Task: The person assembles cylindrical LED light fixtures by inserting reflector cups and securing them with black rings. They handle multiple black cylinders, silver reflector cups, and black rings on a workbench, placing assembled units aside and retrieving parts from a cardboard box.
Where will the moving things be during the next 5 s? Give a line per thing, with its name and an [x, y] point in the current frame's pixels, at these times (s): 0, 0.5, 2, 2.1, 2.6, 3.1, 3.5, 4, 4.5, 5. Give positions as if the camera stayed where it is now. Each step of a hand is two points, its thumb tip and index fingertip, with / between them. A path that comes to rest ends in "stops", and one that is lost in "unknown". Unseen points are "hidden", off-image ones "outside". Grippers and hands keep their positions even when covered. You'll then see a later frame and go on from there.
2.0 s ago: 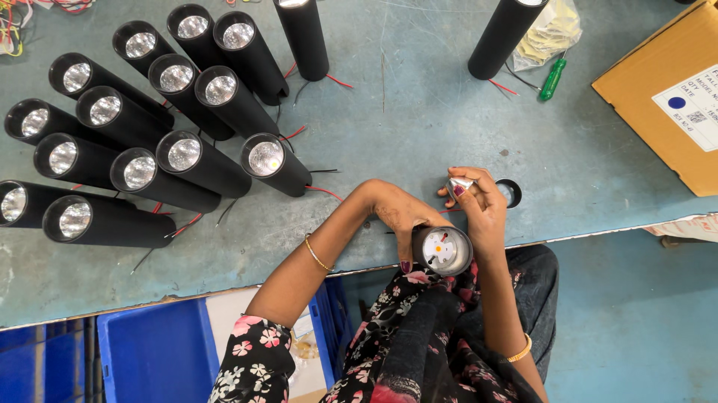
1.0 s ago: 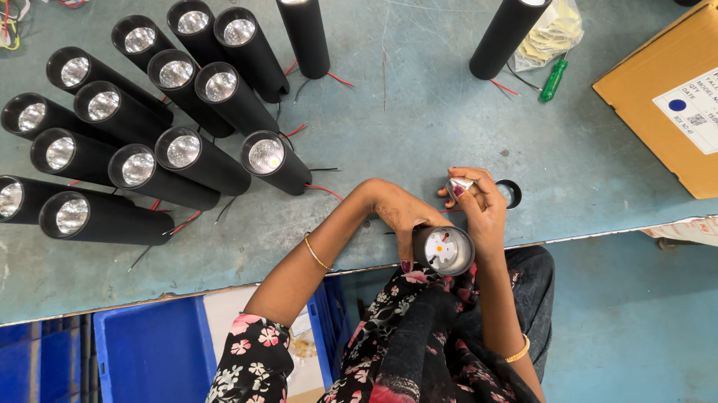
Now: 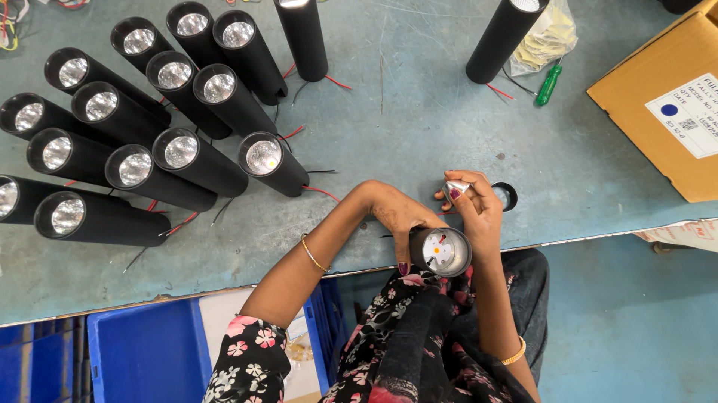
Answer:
black cylindrical light housing: [440, 250] [440, 250] [402, 113] [380, 97] [390, 95] [394, 87] [425, 42] [455, 4] [434, 5] [434, 5]
silver reflector cup: [457, 189] [456, 189] [448, 193] [448, 194] [446, 195] [454, 201] [460, 207] [461, 200] [466, 191] [468, 171]
left hand: [399, 271]/[447, 259] [400, 269]/[444, 260] [426, 140]/[423, 97] [413, 114]/[393, 81] [407, 134]/[388, 84] [422, 123]/[397, 84] [462, 81]/[429, 22] [498, 44]/outside [464, 82]/[443, 27] [463, 173]/[459, 166]
right hand: [453, 191]/[448, 176] [453, 191]/[447, 177] [431, 189]/[455, 170] [431, 190]/[450, 172] [431, 194]/[442, 185] [441, 201]/[452, 192] [447, 206]/[457, 197] [446, 198]/[459, 190] [450, 190]/[461, 182] [455, 185]/[480, 155]

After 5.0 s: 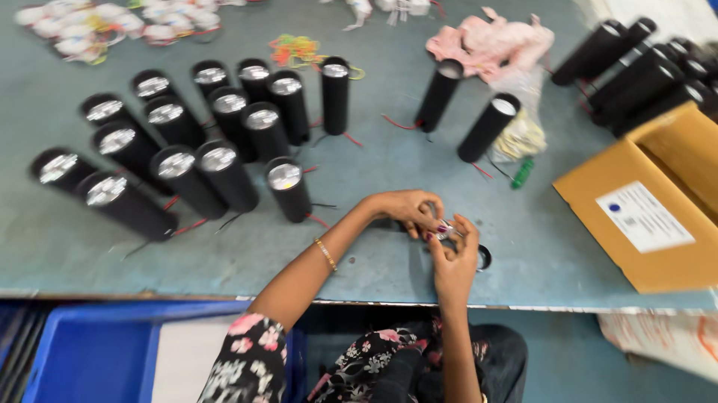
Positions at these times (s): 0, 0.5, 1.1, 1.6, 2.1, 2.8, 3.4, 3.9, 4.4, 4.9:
silver reflector cup: [445, 229] [454, 232] [440, 239] [448, 232] [520, 205] [413, 161] stops
black retaining ring: [482, 257] [482, 257] [482, 257] [482, 257] [482, 257] [482, 257] [463, 269] [653, 155] [535, 242] [422, 324]
open cardboard box with label: [651, 199] [651, 199] [651, 199] [651, 199] [651, 199] [651, 199] [651, 199] [651, 199] [565, 258] [427, 311]
left hand: [440, 229]/[438, 225] [426, 237]/[453, 229] [425, 232]/[431, 240] [429, 247]/[450, 234] [428, 189]/[434, 183] [428, 230]/[420, 244] [425, 232]/[415, 245] [424, 232]/[413, 244] [438, 198]/[448, 190] [394, 192]/[409, 210]
right hand: [432, 238]/[456, 216] [459, 235]/[458, 218] [452, 242]/[437, 244] [447, 238]/[451, 222] [501, 207]/[530, 196] [399, 170]/[412, 141] [446, 278]/[448, 249] [633, 180]/[705, 164] [558, 303]/[561, 284] [450, 377]/[427, 339]

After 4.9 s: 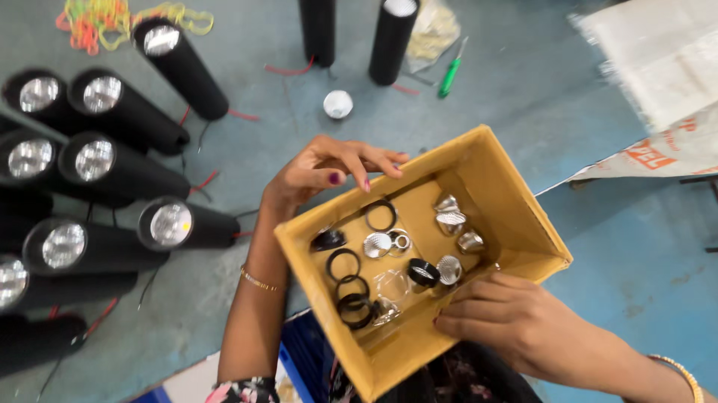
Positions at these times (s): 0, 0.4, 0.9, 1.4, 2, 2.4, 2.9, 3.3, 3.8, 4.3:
black retaining ring: [423, 272] [423, 272] [423, 272] [408, 268] [393, 198] stops
open cardboard box with label: [421, 260] [399, 246] [365, 243] [362, 247] [353, 248] [357, 253] stops
left hand: [338, 179]/[364, 186] [340, 185]/[344, 198] [333, 187]/[345, 198] [332, 188]/[347, 197] [331, 187]/[347, 196] [339, 186]/[350, 197] stops
right hand: [480, 344]/[443, 320] [426, 265]/[412, 255] [429, 267]/[426, 266] [414, 284]/[413, 276] [456, 275]/[445, 257] [453, 265]/[461, 267] [401, 263]/[384, 227] [400, 258]/[378, 240] [406, 265]/[371, 243] [394, 274]/[366, 243]

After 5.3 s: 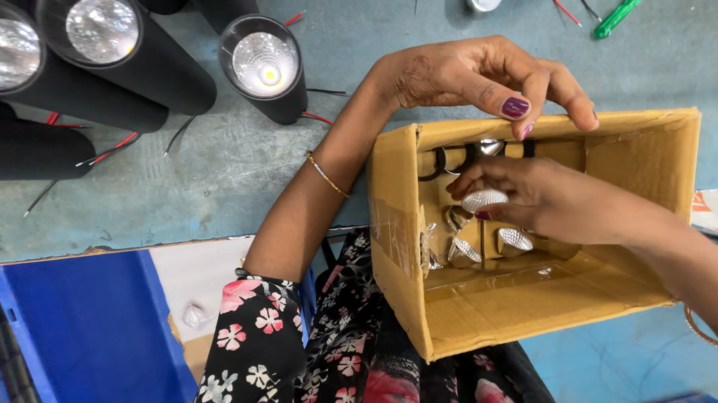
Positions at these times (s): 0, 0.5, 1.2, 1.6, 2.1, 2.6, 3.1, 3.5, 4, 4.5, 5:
silver reflector cup: [485, 201] [493, 191] [500, 190] [495, 186] [499, 180] hidden hidden hidden hidden hidden hidden
right hand: [474, 214]/[452, 192] [482, 200]/[460, 186] [490, 185]/[473, 181] [471, 207]/[466, 190] [480, 197]/[466, 185] [498, 192]/[469, 181] [480, 199]/[481, 190] [435, 240]/[420, 223] [463, 229]/[456, 218] [453, 275]/[444, 246] [499, 212]/[477, 185]

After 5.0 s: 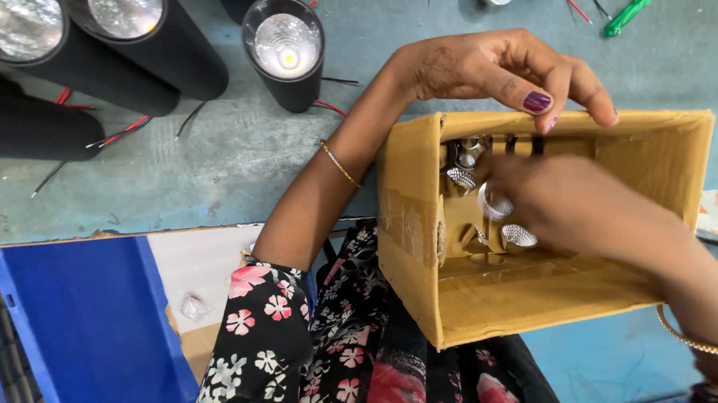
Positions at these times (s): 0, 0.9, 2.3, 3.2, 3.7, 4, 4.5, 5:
open cardboard box with label: [541, 224] [526, 226] [529, 227] [525, 215] stops
silver reflector cup: [495, 199] [506, 236] [614, 241] [543, 94] [531, 97] [530, 91] [532, 104] [522, 115]
left hand: [538, 117]/[529, 134] [527, 122]/[520, 138] [542, 104]/[513, 137] [500, 111]/[568, 80] [508, 81]/[504, 84] [500, 62]/[503, 72] [501, 82]/[500, 89] [498, 95]/[502, 97]
right hand: [509, 204]/[487, 178] [501, 224]/[459, 212] [633, 232]/[597, 218] [535, 103]/[522, 149] [493, 189]/[486, 187] [537, 229]/[546, 241] [527, 232]/[518, 223] [538, 225]/[538, 229]

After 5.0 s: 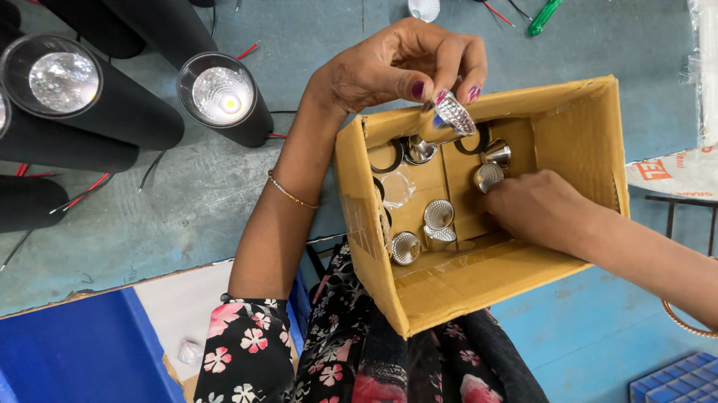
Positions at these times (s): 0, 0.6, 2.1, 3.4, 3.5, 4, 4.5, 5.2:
silver reflector cup: [449, 116] [450, 127] hidden [563, 363] [569, 365] [576, 367] [596, 345] [635, 324]
clear round lens: hidden hidden [571, 264] [610, 333] [600, 326] [613, 321] [609, 298] [594, 293]
left hand: [421, 103]/[432, 103] [414, 110]/[428, 114] [571, 383]/[545, 360] [622, 333]/[563, 340] [626, 333]/[574, 336] [625, 338]/[581, 337] [647, 329]/[587, 314] [644, 360]/[652, 336]
right hand: [504, 212]/[506, 216] [487, 216]/[479, 216] [588, 269]/[567, 278] [641, 286]/[591, 285] [621, 306]/[586, 291] [661, 310]/[620, 297] [613, 315]/[633, 295] [613, 308]/[614, 278]

